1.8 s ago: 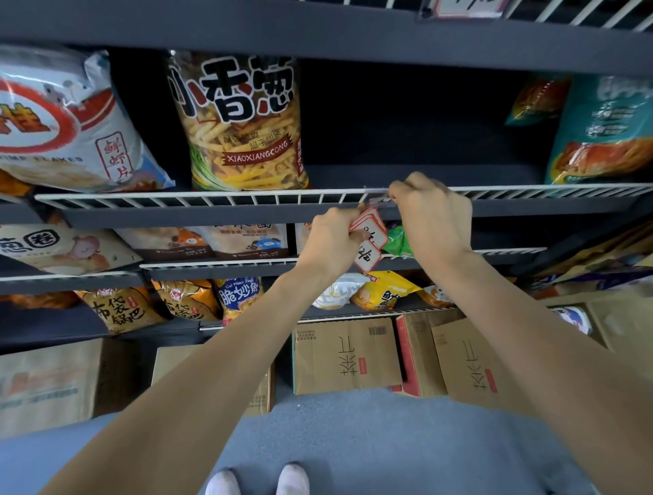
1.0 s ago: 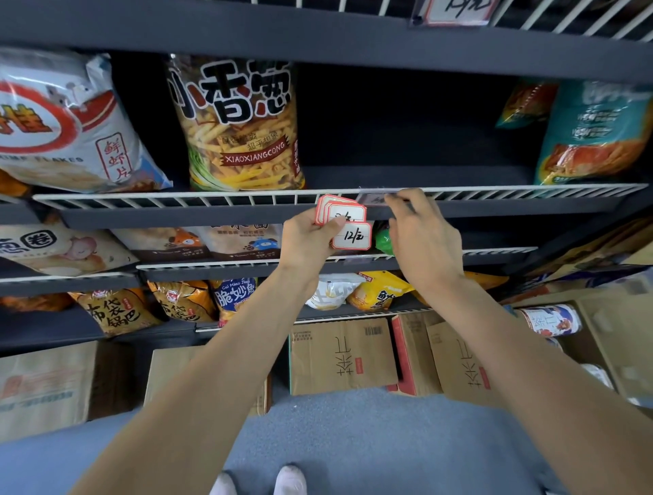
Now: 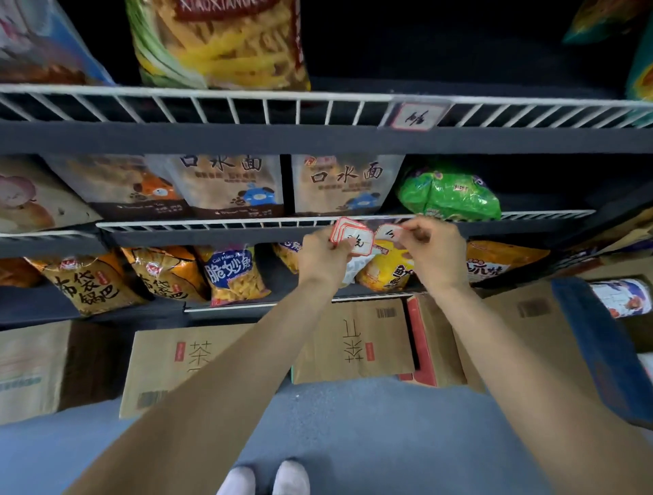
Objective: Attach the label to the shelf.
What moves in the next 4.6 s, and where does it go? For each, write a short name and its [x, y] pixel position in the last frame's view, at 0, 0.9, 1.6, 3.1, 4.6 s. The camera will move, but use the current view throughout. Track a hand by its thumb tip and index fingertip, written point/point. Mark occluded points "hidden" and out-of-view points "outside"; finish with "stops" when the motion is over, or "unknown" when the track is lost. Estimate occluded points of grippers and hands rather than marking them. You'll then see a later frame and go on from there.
stack of red-bordered price labels: [351, 236] [369, 254] [359, 255] [287, 243] hidden
red-bordered price label marked 12: [389, 233] [389, 220] [373, 226] hidden hidden
left hand: [349, 241]/[351, 239] [367, 256]/[358, 224] [356, 252]/[360, 223] [267, 241]/[290, 235] unknown
right hand: [396, 230]/[393, 229] [403, 226]/[398, 220] [395, 252]/[389, 238] [296, 247]/[294, 232] unknown

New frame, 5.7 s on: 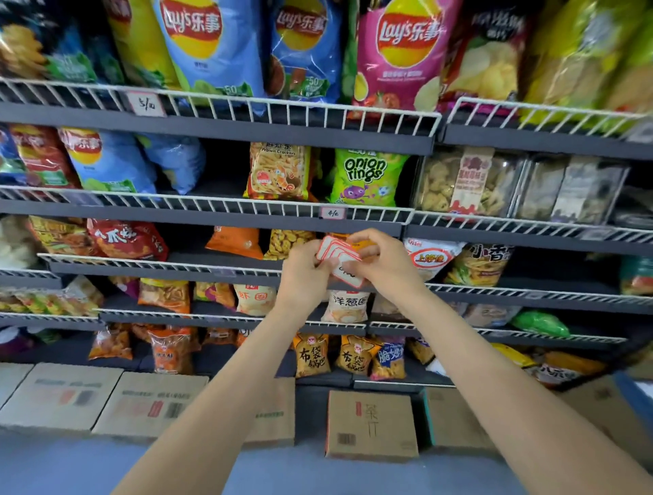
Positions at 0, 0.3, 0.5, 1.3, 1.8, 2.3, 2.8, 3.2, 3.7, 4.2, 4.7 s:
stack of red-bordered price labels: [342, 259] [417, 263] [462, 254] [286, 256] [111, 248] [75, 214] [80, 201] [72, 216] [56, 223] [59, 223] [41, 200]
left hand: [335, 255]/[343, 255] [408, 256]/[410, 256] [452, 248]/[453, 246] [274, 248]/[272, 245] [99, 242]/[99, 234] [58, 208]/[56, 199] [67, 200]/[76, 201] [57, 208]/[70, 198] [46, 211]/[62, 194] [49, 213]/[65, 195] [26, 193]/[38, 189]
right hand: [341, 261]/[344, 239] [422, 247]/[415, 247] [467, 237]/[460, 239] [288, 237]/[289, 242] [113, 230]/[113, 235] [82, 182]/[77, 185] [82, 181]/[76, 180] [71, 171]/[74, 173] [96, 207]/[83, 190] [105, 226]/[89, 206] [99, 233]/[89, 203]

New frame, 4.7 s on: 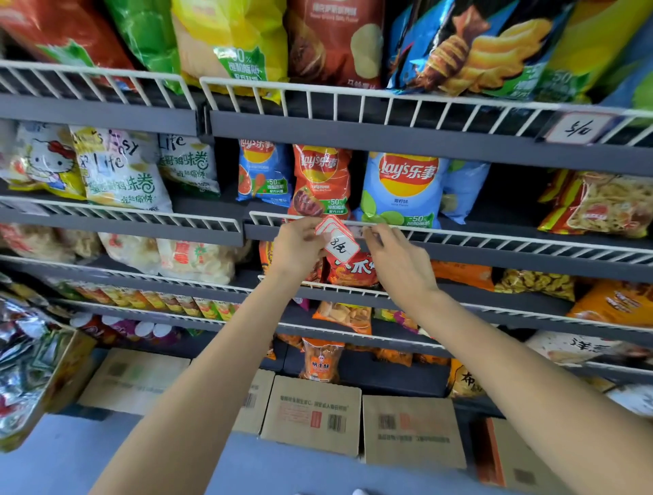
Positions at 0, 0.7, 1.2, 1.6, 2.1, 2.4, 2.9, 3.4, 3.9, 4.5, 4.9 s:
stack of red-bordered price labels: [338, 240] [242, 262] [75, 287] [101, 302] [103, 289] [102, 285] [85, 302] [79, 304] [81, 300] [86, 297] [107, 316]
red-bordered price label marked 5: hidden hidden [84, 255] [95, 278] [104, 277] [103, 268] [82, 269] [80, 275] [90, 273] stops
red-bordered price label marked 8: hidden hidden hidden hidden hidden hidden hidden hidden hidden [72, 301] [105, 318]
left hand: [328, 234]/[328, 225] [231, 257]/[233, 255] [62, 278]/[66, 270] [89, 294]/[94, 285] [91, 284]/[90, 276] [90, 280]/[84, 268] [76, 294]/[83, 272] [72, 294]/[81, 270] [75, 292]/[83, 269] [82, 294]/[86, 291] [102, 317]/[107, 313]
right hand: [393, 280]/[379, 240] [248, 253]/[247, 253] [85, 260]/[84, 256] [105, 281]/[92, 282] [108, 279]/[100, 278] [105, 268]/[102, 268] [85, 264]/[86, 265] [89, 276]/[89, 273] [106, 288]/[97, 274] [87, 293]/[90, 292] [118, 315]/[119, 313]

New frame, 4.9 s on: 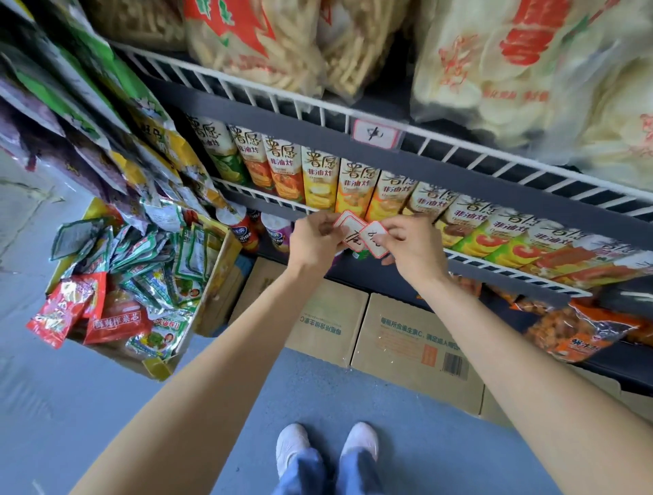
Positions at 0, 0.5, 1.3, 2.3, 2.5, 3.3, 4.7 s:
stack of red-bordered price labels: [350, 231] [360, 249] [368, 259] [359, 261] [361, 254] [547, 287] outside
red-bordered price label marked 8: [375, 239] [378, 241] [380, 238] [372, 240] [372, 239] [435, 251] hidden
left hand: [343, 231]/[345, 224] [352, 249]/[345, 230] [357, 253]/[359, 230] [351, 251]/[358, 227] [353, 245]/[357, 222] [543, 277]/[538, 276] outside
right hand: [379, 233]/[374, 230] [387, 231]/[385, 228] [390, 229]/[390, 229] [394, 253]/[386, 239] [391, 261]/[388, 238] [551, 286]/[577, 292] outside

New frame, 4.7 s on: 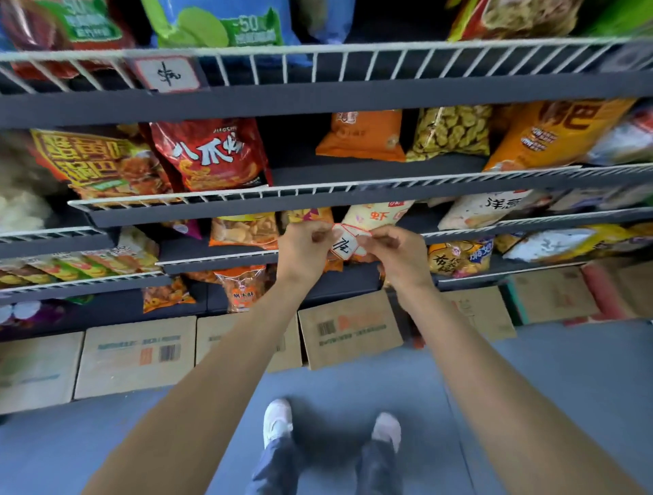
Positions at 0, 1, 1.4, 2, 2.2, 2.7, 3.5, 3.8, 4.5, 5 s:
stack of red-bordered price labels: [347, 242] [378, 213] [365, 228] [365, 233] [364, 232] [365, 229] [359, 220] [359, 239] [332, 252] [318, 250]
red-bordered price label marked 7: hidden [413, 196] [382, 181] [368, 187] [369, 190] [367, 189] [372, 188] stops
left hand: [337, 231]/[335, 230] [370, 207]/[350, 188] [358, 220]/[355, 192] [359, 226]/[358, 192] [357, 226]/[357, 192] [359, 221]/[359, 190] [352, 219]/[353, 214] [352, 241]/[352, 239] [314, 267]/[307, 248] [307, 275]/[306, 254]
right hand: [357, 237]/[363, 238] [429, 194]/[423, 196] [398, 172]/[395, 173] [394, 196]/[387, 190] [391, 197]/[387, 187] [399, 213]/[382, 186] [385, 220]/[384, 196] [367, 235]/[362, 228] [339, 249]/[338, 246] [326, 247]/[326, 246]

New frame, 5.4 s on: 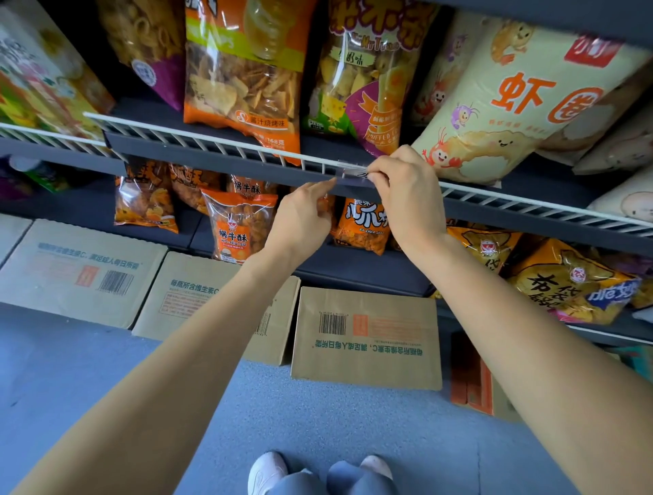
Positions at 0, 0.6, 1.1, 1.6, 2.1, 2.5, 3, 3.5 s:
left hand: [320, 208]/[331, 173] [320, 201]/[332, 171] [310, 200]/[331, 169] [311, 200]/[332, 170] [325, 190]/[335, 168] [329, 198]/[347, 168] [318, 206]/[345, 156] [333, 186]/[346, 164]
right hand: [374, 167]/[371, 167] [370, 179]/[368, 171] [365, 179]/[367, 179] [380, 195]/[371, 180] [369, 213]/[363, 170] [374, 203]/[360, 165] [381, 203]/[363, 164] [386, 192]/[370, 166]

